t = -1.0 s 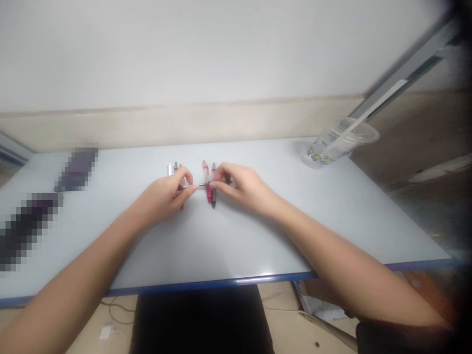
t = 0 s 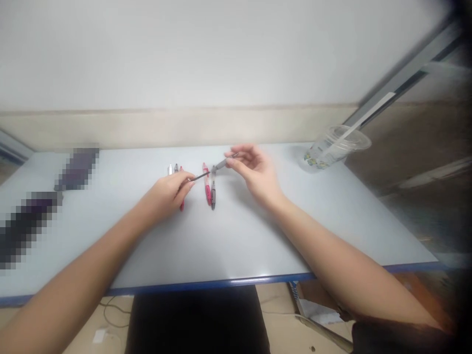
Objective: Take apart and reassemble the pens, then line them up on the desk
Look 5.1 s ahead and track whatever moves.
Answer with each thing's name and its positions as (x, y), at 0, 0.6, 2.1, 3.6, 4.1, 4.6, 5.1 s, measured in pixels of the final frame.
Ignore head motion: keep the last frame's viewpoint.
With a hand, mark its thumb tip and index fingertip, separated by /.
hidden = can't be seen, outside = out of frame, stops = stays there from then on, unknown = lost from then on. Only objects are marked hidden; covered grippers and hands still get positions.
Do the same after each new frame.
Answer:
black gel pen with grey grip: (210, 172) (202, 184) (199, 190) (194, 173) (200, 175) (205, 176) (202, 180)
left hand: (192, 183)/(194, 187) (197, 188)/(199, 190) (199, 190)/(198, 198) (187, 185)/(180, 186) (187, 184)/(181, 188) (183, 181)/(179, 187) (176, 174)/(174, 182)
right hand: (226, 160)/(233, 152) (213, 172)/(215, 177) (207, 191)/(217, 206) (192, 158)/(199, 149) stops

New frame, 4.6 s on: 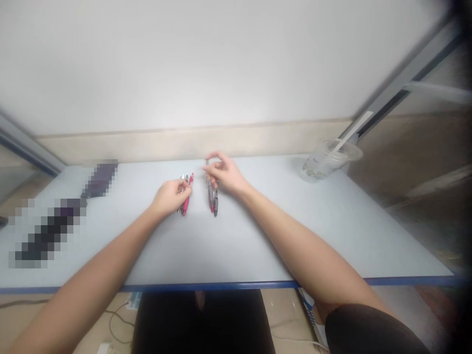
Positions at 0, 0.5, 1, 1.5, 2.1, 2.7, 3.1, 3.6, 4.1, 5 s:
black gel pen with grey grip: (209, 184) (206, 187) (206, 190) (210, 186) (207, 187) (208, 189) (211, 194) (207, 196) stops
red gel pen: (188, 194) (184, 189) (185, 190) (185, 191) (185, 192) (188, 194) (188, 192) (171, 176) (194, 181) (197, 181)
left hand: (190, 190)/(186, 195) (184, 183)/(182, 190) (186, 186)/(182, 193) (187, 186)/(183, 193) (189, 187)/(184, 194) (191, 191)/(186, 196) (191, 190)/(186, 196) (182, 173)/(180, 177) (191, 182)/(191, 185) (188, 178)/(187, 192)
right hand: (200, 168)/(207, 162) (199, 167)/(205, 163) (196, 173)/(199, 168) (199, 167)/(202, 162) (197, 170)/(203, 165) (199, 173)/(200, 168) (205, 180)/(204, 176) (185, 185)/(196, 194) (206, 172)/(229, 194) (208, 179)/(215, 188)

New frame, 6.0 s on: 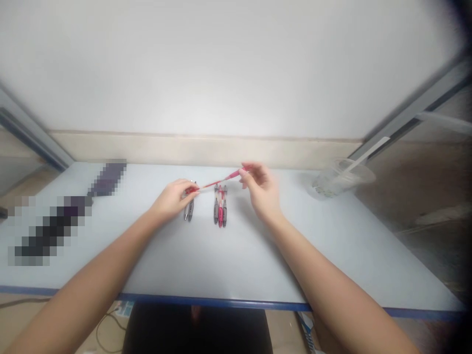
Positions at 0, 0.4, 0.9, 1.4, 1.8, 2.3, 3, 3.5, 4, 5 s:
red gel pen: (214, 184) (209, 188) (209, 191) (209, 192) (210, 191) (211, 189) (206, 201) (216, 197) (215, 190) (219, 197)
black gel pen with grey grip: (192, 204) (192, 204) (192, 204) (192, 204) (192, 204) (192, 204) (192, 204) (192, 204) (194, 200) (191, 184)
left hand: (199, 192)/(199, 193) (204, 193)/(204, 196) (204, 190)/(203, 190) (205, 190)/(203, 192) (205, 192)/(204, 194) (201, 186)/(203, 187) (202, 190)/(211, 187) (204, 198)/(191, 198) (200, 199)/(190, 203) (200, 187)/(188, 171)
right hand: (239, 170)/(241, 167) (226, 180)/(228, 182) (227, 180)/(234, 197) (221, 188)/(228, 197) (222, 182)/(235, 198) (213, 178)/(216, 188) (204, 178)/(205, 175) (215, 171)/(215, 169) (217, 168)/(222, 168) (219, 171)/(220, 171)

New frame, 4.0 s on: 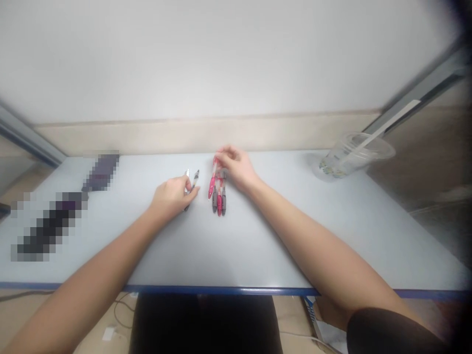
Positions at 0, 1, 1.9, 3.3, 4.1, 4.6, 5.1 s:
black gel pen with grey grip: (215, 196) (215, 196) (215, 196) (215, 196) (215, 196) (204, 196) (209, 194)
red gel pen: (213, 178) (217, 185) (215, 186) (212, 189) (210, 192) (202, 194) (213, 194)
black gel pen with grey grip: (192, 190) (186, 173) (188, 178) (192, 184) (187, 177) (196, 183) (200, 185)
left hand: (198, 189)/(187, 193) (195, 176)/(183, 160) (196, 179)/(178, 154) (200, 187)/(182, 156) (192, 183)/(176, 151) (198, 194)/(195, 163) (200, 194)/(198, 167)
right hand: (214, 155)/(219, 154) (214, 157)/(217, 157) (213, 161)/(216, 160) (209, 162)/(212, 162) (210, 167)/(209, 169) (202, 179)/(202, 173) (208, 176)/(204, 172)

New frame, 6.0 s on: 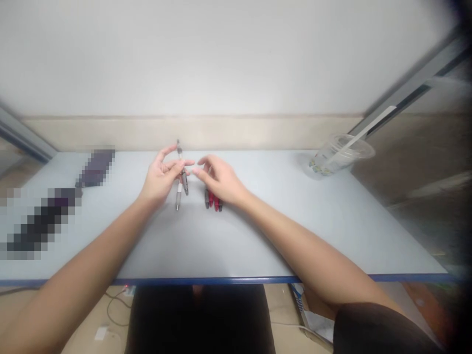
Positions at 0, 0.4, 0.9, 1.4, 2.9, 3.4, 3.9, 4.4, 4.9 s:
black gel pen with grey grip: (182, 167) (173, 164) (193, 164) (197, 185) (197, 178) (203, 166) stops
left hand: (190, 162)/(179, 150) (187, 158)/(175, 150) (189, 166)/(184, 167) (197, 186)/(180, 198) (191, 178)/(180, 190) (190, 175)/(187, 182) stops
right hand: (192, 170)/(198, 170) (182, 177)/(200, 191) (205, 154)/(223, 175) (202, 177)/(233, 188) (202, 174)/(214, 180) (219, 149)/(220, 150) (223, 146)/(225, 148) stops

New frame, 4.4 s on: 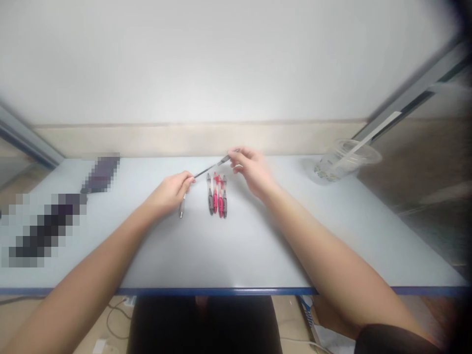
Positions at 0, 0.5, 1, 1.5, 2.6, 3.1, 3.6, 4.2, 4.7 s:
black gel pen with grey grip: (207, 170) (208, 170) (205, 173) (202, 181) (201, 182) (204, 187) (193, 173) (203, 186) (208, 186)
left hand: (192, 178)/(191, 188) (193, 179)/(191, 189) (195, 179)/(192, 190) (199, 182)/(196, 192) (199, 183)/(201, 188) (201, 189)/(201, 190) (186, 163)/(183, 160) (189, 172)/(188, 173) (186, 188)/(188, 174)
right hand: (227, 153)/(229, 156) (229, 151)/(230, 154) (219, 160)/(220, 162) (210, 176)/(212, 176) (209, 182)/(215, 185) (208, 186)/(223, 195) (198, 182)/(212, 193) (192, 172)/(194, 163) (200, 172)/(205, 162)

